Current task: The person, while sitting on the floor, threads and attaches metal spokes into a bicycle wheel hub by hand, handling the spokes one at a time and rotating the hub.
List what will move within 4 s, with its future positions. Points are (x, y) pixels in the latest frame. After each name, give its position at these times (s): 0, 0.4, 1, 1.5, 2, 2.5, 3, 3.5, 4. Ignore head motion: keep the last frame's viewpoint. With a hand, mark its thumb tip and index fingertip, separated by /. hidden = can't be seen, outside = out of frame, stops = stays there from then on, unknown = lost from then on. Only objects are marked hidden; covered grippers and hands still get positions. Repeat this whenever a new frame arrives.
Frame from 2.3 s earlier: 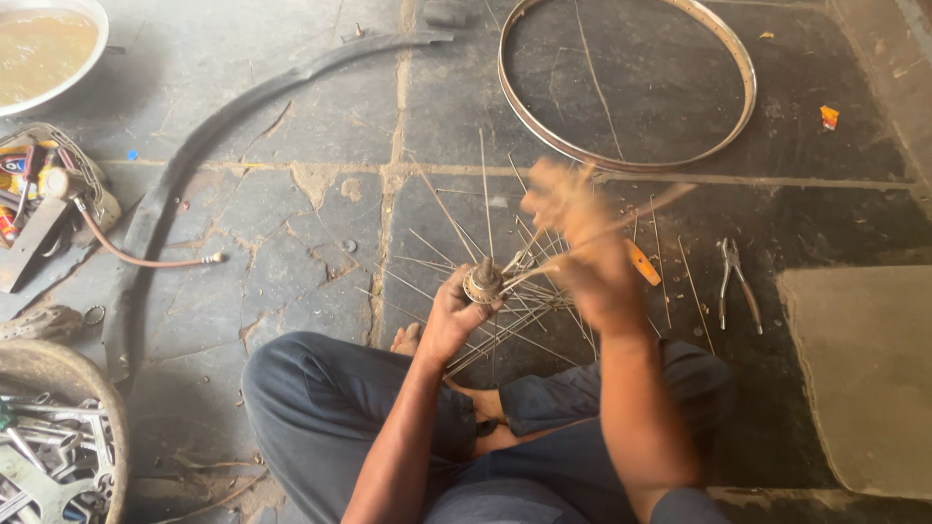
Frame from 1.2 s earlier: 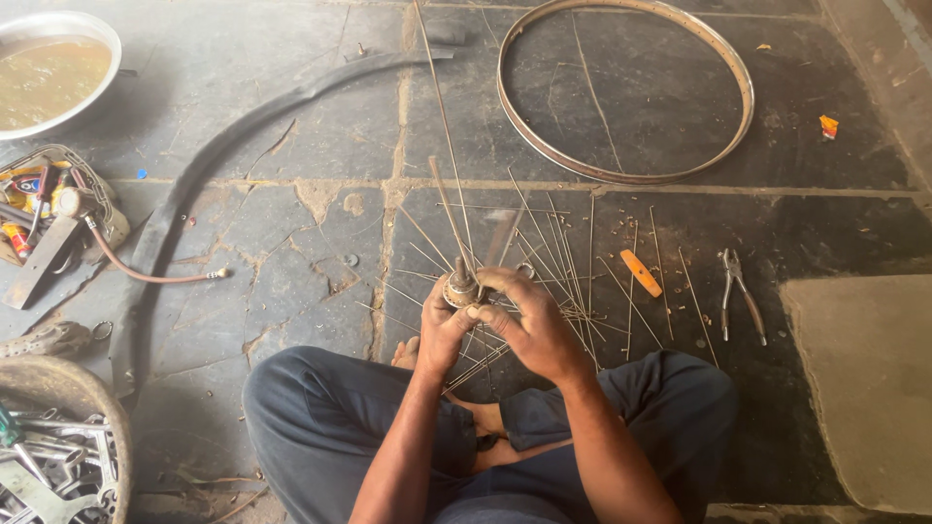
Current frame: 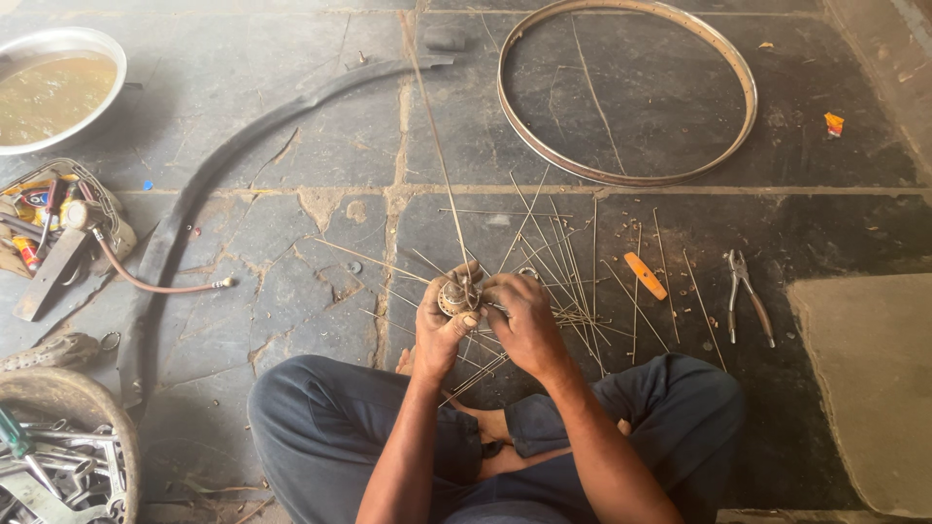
metal bicycle wheel hub with spokes: (457, 297) (463, 294) (462, 295) (463, 290) (423, 288) (421, 292) (426, 289) (428, 289) (426, 301)
left hand: (475, 314)/(467, 271) (479, 311)/(472, 274) (470, 299)/(465, 264) (461, 292)/(472, 269) (400, 297)/(434, 264) (418, 302)/(430, 279) (431, 304)/(437, 283) (422, 308)/(434, 278) (425, 315)/(430, 285)
right hand: (483, 309)/(482, 293) (504, 294)/(502, 284) (529, 285)/(532, 280) (518, 317)/(523, 312) (589, 288)/(593, 281) (626, 271)/(629, 269) (694, 288)/(687, 276) (705, 285)/(713, 265) (632, 291)/(629, 293)

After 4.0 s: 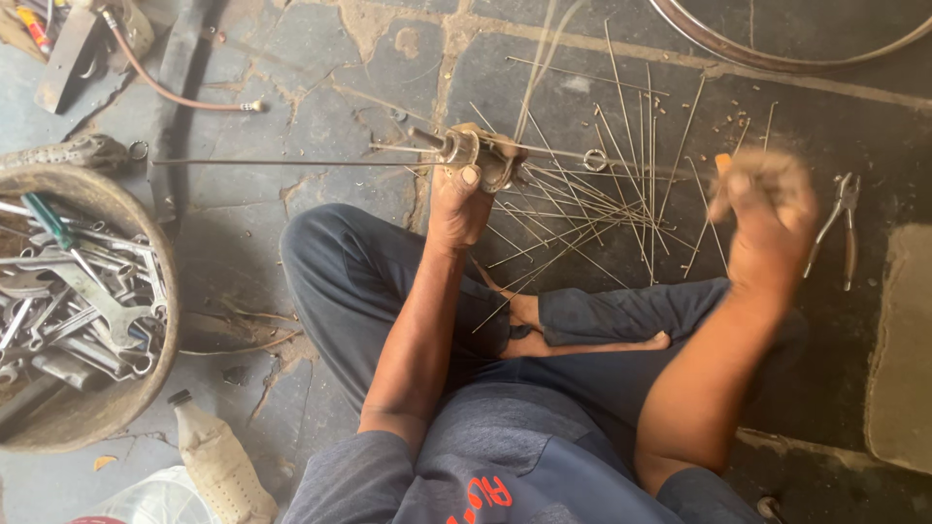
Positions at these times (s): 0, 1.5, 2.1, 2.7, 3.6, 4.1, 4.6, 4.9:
metal bicycle wheel hub with spokes: (475, 154) (519, 170) (520, 164) (505, 174) (508, 167) (485, 160) (514, 176) (522, 186)
left hand: (473, 172)/(481, 134) (541, 204)/(541, 146) (542, 189)/(535, 143) (529, 211)/(525, 152) (533, 203)/(525, 144) (500, 156)/(489, 130) (519, 186)/(520, 151) (512, 196)/(541, 155)
right hand: (730, 181)/(725, 183) (553, 185)/(556, 169) (545, 182)/(550, 176) (531, 198)/(530, 177) (535, 189)/(535, 178) (523, 206)/(520, 186) (545, 210)/(543, 194) (569, 203)/(573, 178)

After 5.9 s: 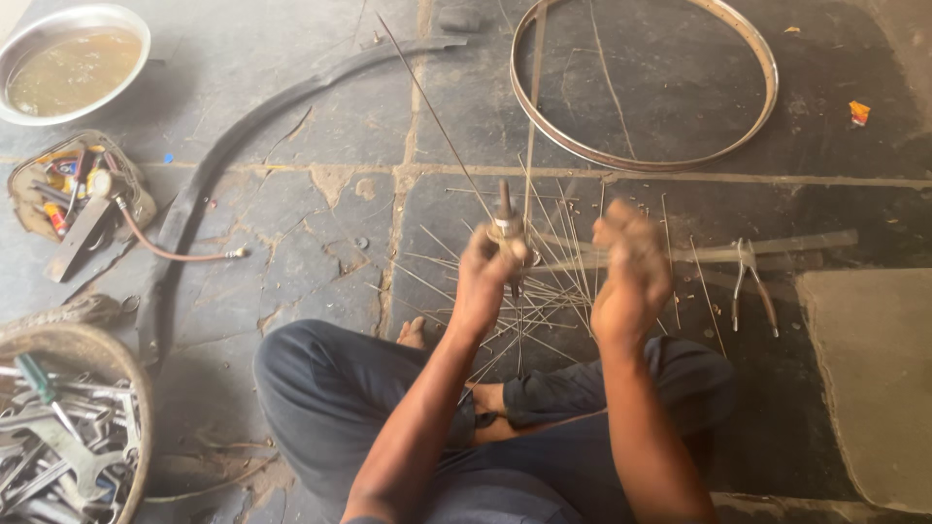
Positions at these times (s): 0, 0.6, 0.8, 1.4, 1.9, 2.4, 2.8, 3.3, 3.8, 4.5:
metal bicycle wheel hub with spokes: (508, 236) (471, 181) (483, 191) (458, 208) (456, 214) (530, 237) (538, 248) (516, 229) (507, 231) (494, 217)
left hand: (526, 250)/(520, 232) (430, 184)/(479, 162) (471, 200)/(492, 178) (475, 213)/(471, 194) (486, 213)/(485, 207) (552, 253)/(531, 239) (570, 277)/(558, 237) (548, 250)/(529, 239) (537, 257)/(519, 231) (524, 233)/(504, 220)
right hand: (618, 251)/(605, 235) (673, 223)/(648, 199) (620, 227)/(608, 218) (556, 238)/(543, 250) (541, 264)/(542, 227) (552, 217)/(546, 212) (701, 102)/(691, 100) (808, 136)/(801, 132) (566, 220)/(574, 204) (521, 280)/(512, 281)

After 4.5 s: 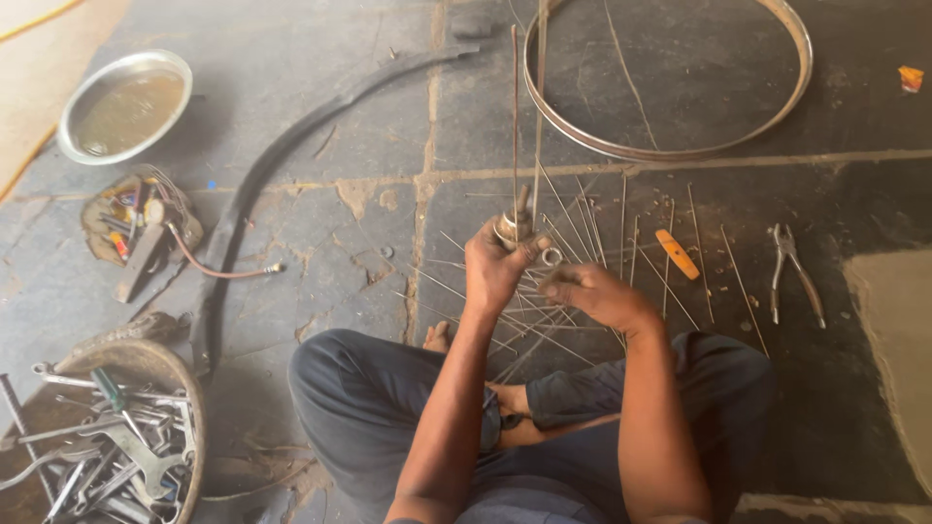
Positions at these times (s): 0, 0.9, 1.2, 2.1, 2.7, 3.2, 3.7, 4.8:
metal bicycle wheel hub with spokes: (515, 229) (529, 237) (522, 238) (439, 208) (537, 242) (542, 249) (509, 235) (481, 256)
left hand: (546, 243)/(526, 230) (514, 236)/(529, 241) (501, 229)/(529, 227) (418, 191)/(444, 190) (536, 227)/(548, 231) (551, 232)/(540, 243) (517, 213)/(506, 228) (438, 227)/(466, 230)
right hand: (547, 290)/(539, 290) (619, 236)/(617, 206) (603, 246)/(598, 217) (556, 311)/(561, 312) (629, 234)/(571, 216) (616, 240)/(624, 192) (582, 237)/(587, 249) (533, 309)/(537, 294)

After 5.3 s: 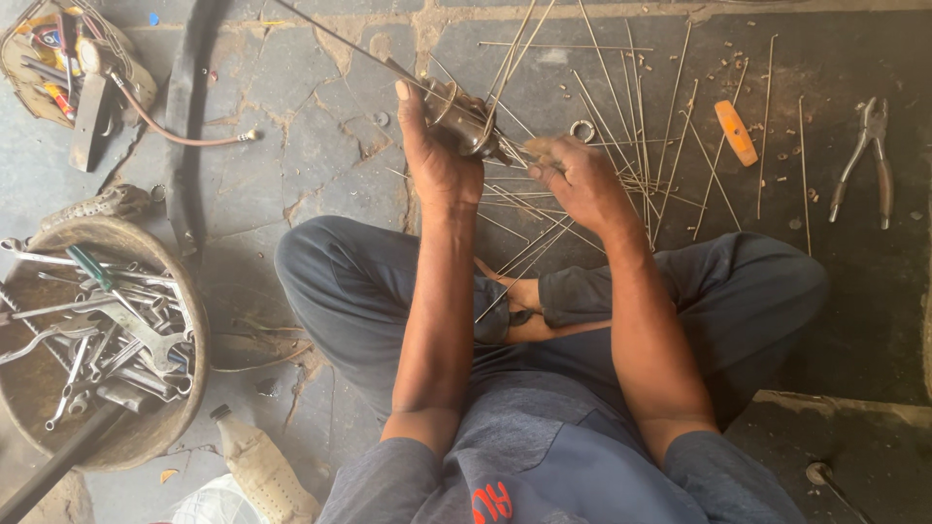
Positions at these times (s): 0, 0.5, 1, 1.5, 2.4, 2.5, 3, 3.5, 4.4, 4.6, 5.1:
metal bicycle wheel hub with spokes: (460, 118) (444, 117) (469, 119) (464, 91) (570, 105) (571, 101) (588, 136) (629, 159) (537, 59) (577, 92) (532, 62)
left hand: (395, 93)/(436, 87) (374, 97)/(416, 86) (421, 94)/(457, 89) (490, 93)/(454, 66) (589, 139)/(567, 69) (587, 137)/(566, 68) (594, 160)/(598, 101) (620, 184)/(646, 126) (560, 74)/(549, 24) (600, 104)/(601, 54) (551, 82)/(541, 25)
right hand: (536, 166)/(535, 142) (578, 167)/(573, 168) (530, 169)/(532, 176) (531, 135)/(528, 138) (600, 117)/(594, 117) (605, 108)/(597, 110) (643, 86)/(637, 83) outside (761, 65)/(779, 31) (690, 102)/(702, 49) (593, 114)/(601, 80)

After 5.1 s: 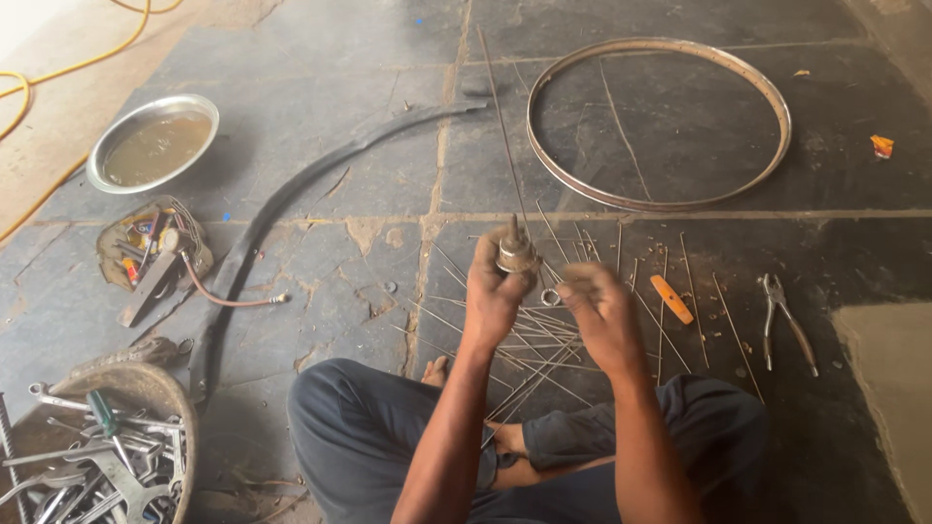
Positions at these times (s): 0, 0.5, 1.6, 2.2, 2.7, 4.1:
metal bicycle wheel hub with spokes: (515, 253) (480, 221) (549, 297) (558, 315) (527, 296) (456, 290)
left hand: (529, 265)/(521, 233) (500, 226)/(482, 194) (550, 316)/(559, 285) (568, 330)/(575, 293) (529, 310)/(525, 272) (435, 290)/(437, 259)
right hand: (559, 288)/(564, 268) (560, 332)/(563, 332) (639, 283)/(647, 266) (607, 316)/(604, 266) (545, 358)/(542, 306) (513, 358)/(516, 356)

